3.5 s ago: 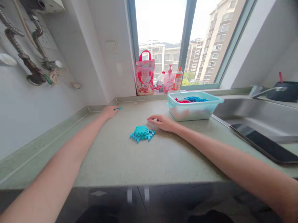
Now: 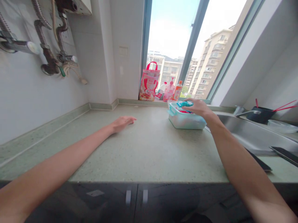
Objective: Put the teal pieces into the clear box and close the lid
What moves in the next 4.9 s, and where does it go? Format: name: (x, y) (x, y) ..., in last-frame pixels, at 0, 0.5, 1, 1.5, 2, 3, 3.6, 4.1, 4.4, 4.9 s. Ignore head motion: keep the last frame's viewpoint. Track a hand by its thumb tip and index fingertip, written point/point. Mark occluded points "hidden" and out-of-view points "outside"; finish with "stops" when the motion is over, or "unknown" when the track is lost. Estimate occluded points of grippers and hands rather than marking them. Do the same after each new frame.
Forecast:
stack of teal puzzle pieces: (185, 104) (183, 108) (183, 108) (183, 108) (163, 106) (142, 106) stops
clear plastic box: (187, 118) (187, 118) (187, 118) (187, 116) (169, 115) (147, 117) stops
clear lid with teal handle: hidden hidden hidden hidden hidden (178, 107) (178, 107) (178, 105) (179, 101) (155, 99)
left hand: (134, 118)/(136, 121) (134, 118)/(136, 121) (133, 118)/(136, 121) (133, 118)/(136, 120) (131, 115)/(134, 113) (130, 114)/(129, 104) (130, 115)/(130, 105) (133, 115)/(130, 107) (131, 116)/(129, 108) (125, 111)/(126, 102)
right hand: (182, 107)/(184, 102) (186, 104)/(185, 103) (207, 104)/(207, 105) (203, 104)/(202, 108) (185, 104)/(183, 105) (177, 111)/(178, 107) (177, 109)/(178, 107) (179, 111)/(179, 105) (184, 107)/(183, 102) (164, 106)/(165, 102)

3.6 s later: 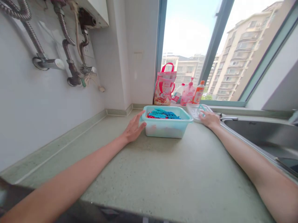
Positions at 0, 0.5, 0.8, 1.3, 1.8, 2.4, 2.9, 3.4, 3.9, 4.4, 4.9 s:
clear lid with teal handle: (200, 112) (201, 110) (204, 106) (175, 105) (169, 117) (168, 117) (165, 114) (166, 114) (166, 114) (164, 112) (164, 112)
left hand: (146, 123)/(145, 111) (149, 123)/(145, 113) (147, 125)/(145, 115) (140, 119)/(141, 109) (141, 119)/(141, 104) (143, 123)/(143, 116) (145, 126)/(148, 114) (147, 123)/(147, 114) (145, 125)/(147, 112) (144, 122)/(140, 109) (144, 120)/(136, 106)
right hand: (199, 114)/(200, 112) (203, 118)/(203, 110) (211, 113)/(209, 107) (188, 114)/(188, 109) (187, 122)/(181, 115) (196, 110)/(187, 118) (189, 119)/(180, 116) (191, 115)/(180, 116) (192, 115)/(181, 114) (188, 115)/(185, 108) (187, 117)/(186, 105)

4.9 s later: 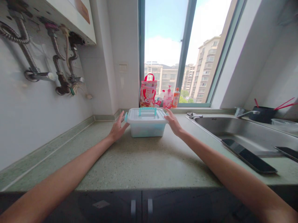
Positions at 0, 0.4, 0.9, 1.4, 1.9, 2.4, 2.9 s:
clear plastic box: (147, 126) (147, 126) (147, 131) (147, 133) (143, 134) stops
clear lid with teal handle: (147, 115) (147, 115) (146, 119) (146, 121) (143, 122) stops
left hand: (130, 122)/(123, 111) (129, 123)/(129, 113) (129, 128)/(128, 115) (121, 112)/(127, 111) (125, 119)/(128, 112) stops
right hand: (164, 117)/(164, 108) (163, 116)/(162, 109) (168, 114)/(163, 112) (166, 112)/(160, 110) (162, 119)/(157, 113) stops

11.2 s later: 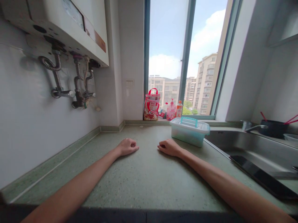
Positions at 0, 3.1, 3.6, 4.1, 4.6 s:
clear plastic box: (189, 134) (150, 150) stops
clear lid with teal handle: (190, 125) (150, 137) stops
left hand: (138, 148)/(133, 150) (132, 132)/(135, 126) (129, 133)/(135, 127) (128, 135)/(134, 127) unknown

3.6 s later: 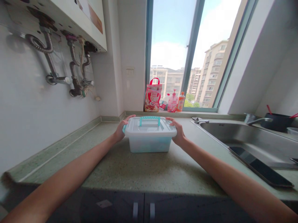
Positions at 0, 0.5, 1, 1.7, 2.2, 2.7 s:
right hand: (170, 124)/(166, 119) (171, 126)/(166, 118) (169, 126)/(165, 118) (168, 122)/(161, 119) (164, 126)/(157, 123) (164, 127)/(157, 122)

